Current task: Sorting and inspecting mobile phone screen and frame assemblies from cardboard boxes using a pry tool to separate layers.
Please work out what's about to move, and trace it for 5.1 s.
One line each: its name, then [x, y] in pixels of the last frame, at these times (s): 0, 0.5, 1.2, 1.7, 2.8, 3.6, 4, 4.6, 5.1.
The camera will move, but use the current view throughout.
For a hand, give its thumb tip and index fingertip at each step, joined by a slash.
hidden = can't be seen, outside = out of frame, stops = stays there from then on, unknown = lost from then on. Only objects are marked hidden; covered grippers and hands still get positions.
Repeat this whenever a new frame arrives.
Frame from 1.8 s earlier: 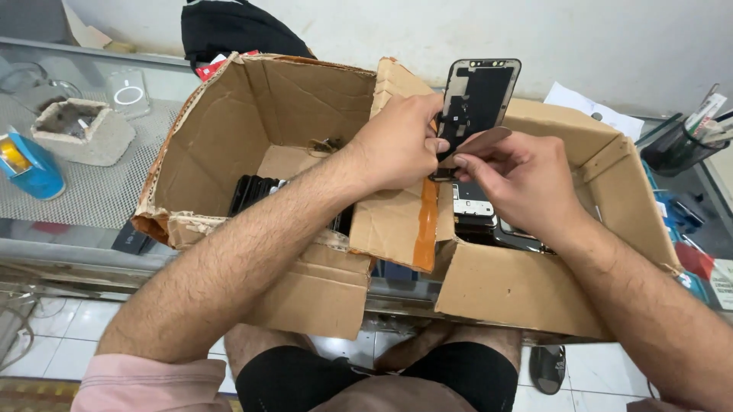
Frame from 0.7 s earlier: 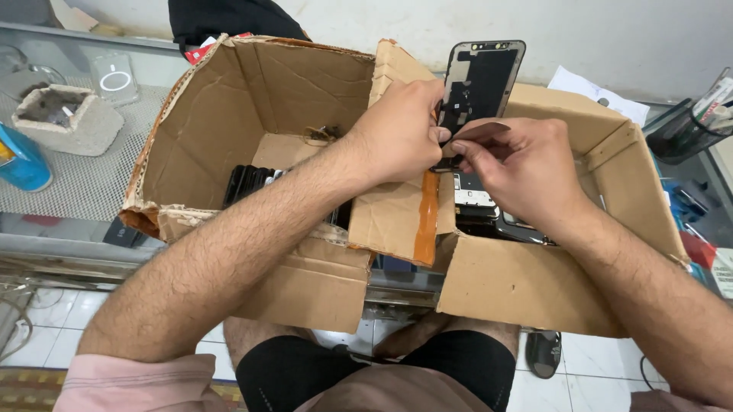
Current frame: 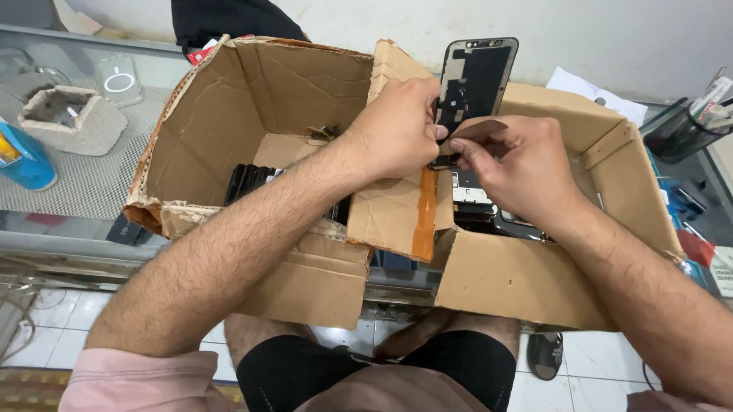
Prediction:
flat metal pry tool: [474, 133] [468, 138] [474, 132] [469, 135] [467, 132] [465, 131] [461, 144] [460, 137] [464, 129]
right hand: [457, 141]/[448, 142] [453, 142]/[448, 137] [455, 142]/[450, 142] [453, 140]/[446, 138] [452, 142]/[442, 138] [451, 143]/[444, 143] [447, 154]/[440, 155] [451, 143]/[438, 134] [449, 144]/[438, 140]

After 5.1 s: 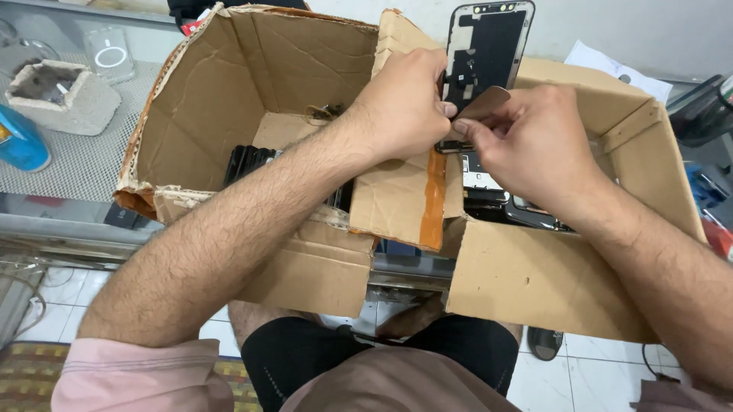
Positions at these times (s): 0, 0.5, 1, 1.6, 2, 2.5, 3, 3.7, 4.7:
flat metal pry tool: [479, 109] [473, 113] [551, 78] [495, 103] [488, 107] [487, 104] [487, 104] [480, 110] [482, 108]
right hand: [462, 125]/[450, 121] [463, 129]/[450, 122] [503, 89]/[500, 85] [476, 117]/[471, 113] [468, 120]/[468, 116] [468, 116]/[467, 120] [468, 116]/[466, 118] [466, 118]/[462, 108] [470, 121]/[468, 120]

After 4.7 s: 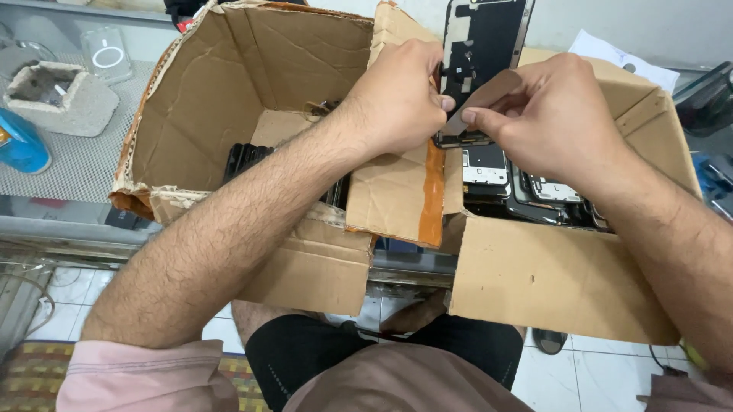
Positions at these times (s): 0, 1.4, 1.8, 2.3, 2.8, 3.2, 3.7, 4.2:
flat metal pry tool: [481, 100] [475, 134] [480, 100] [479, 141] [488, 120] [494, 123] [480, 169] [486, 162]
right hand: [468, 114]/[466, 113] [480, 125]/[454, 121] [467, 117]/[455, 112] [485, 134]/[458, 130] [493, 127]/[476, 126] [505, 144]/[490, 142] [450, 148]/[448, 133] [455, 151]/[450, 146]

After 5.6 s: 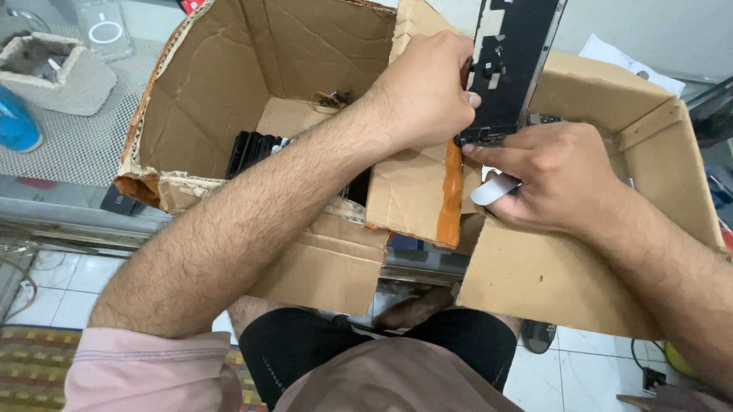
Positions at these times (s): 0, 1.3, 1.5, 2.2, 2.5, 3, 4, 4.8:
flat metal pry tool: [499, 188] [509, 166] [513, 166] [500, 185] [519, 169] [490, 191] [482, 190] [504, 163]
right hand: [490, 175]/[469, 154] [491, 145]/[471, 132] [494, 144]/[470, 127] [487, 165]/[469, 149] [490, 150]/[482, 143] [496, 145]/[478, 146] [486, 149]/[498, 155] [502, 143]/[488, 139]

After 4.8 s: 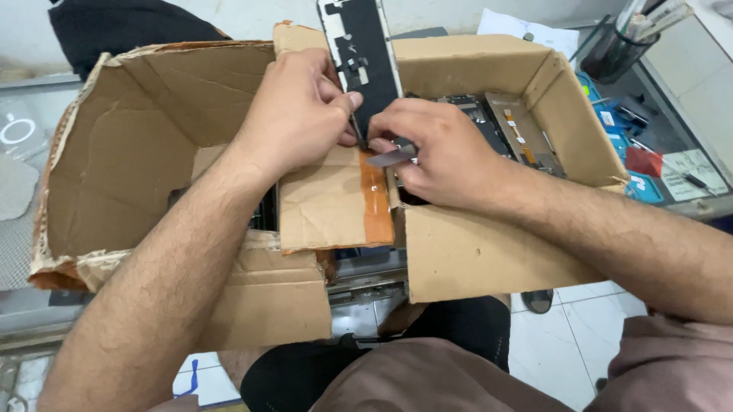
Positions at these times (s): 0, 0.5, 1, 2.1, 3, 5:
black phone screen assembly with silver edges: [364, 63] [374, 67] [375, 69] [377, 84] [475, 126] [469, 134]
flat metal pry tool: [395, 157] [480, 82] [528, 86] [570, 138] [568, 133] hidden
left hand: [352, 100]/[343, 101] [353, 100]/[337, 100] [359, 98]/[343, 100] [369, 104]/[353, 108] [482, 121]/[453, 129] [262, 146]/[263, 158]
right hand: [388, 140]/[373, 139] [423, 109]/[413, 105] [458, 118]/[452, 113] [556, 136]/[552, 134] [557, 135]/[549, 124] [550, 134]/[557, 133]

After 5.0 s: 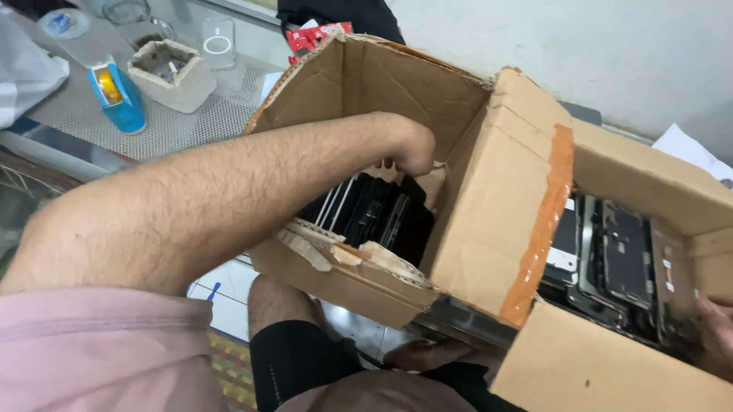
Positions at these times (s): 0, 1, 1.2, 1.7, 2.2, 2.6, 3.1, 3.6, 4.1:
phone screen assembly with white, yellow and red stickers: [415, 212] [393, 98] [454, 71] [627, 231] [666, 144] [660, 147] [654, 148] [630, 147] [612, 169]
left hand: [414, 162]/[404, 169] [369, 54]/[355, 66] [371, 7]/[347, 51] [636, 179]/[663, 212] [606, 172]/[668, 159] [638, 177]/[670, 141] [625, 178]/[662, 144] [612, 170]/[640, 142] [595, 189]/[631, 157]
right hand: [694, 293]/[701, 294] [703, 307]/[702, 305] [723, 306]/[726, 327] [678, 229]/[698, 225] [673, 204]/outside [647, 201]/outside [662, 197]/outside [725, 211]/[718, 220] outside/[692, 167]

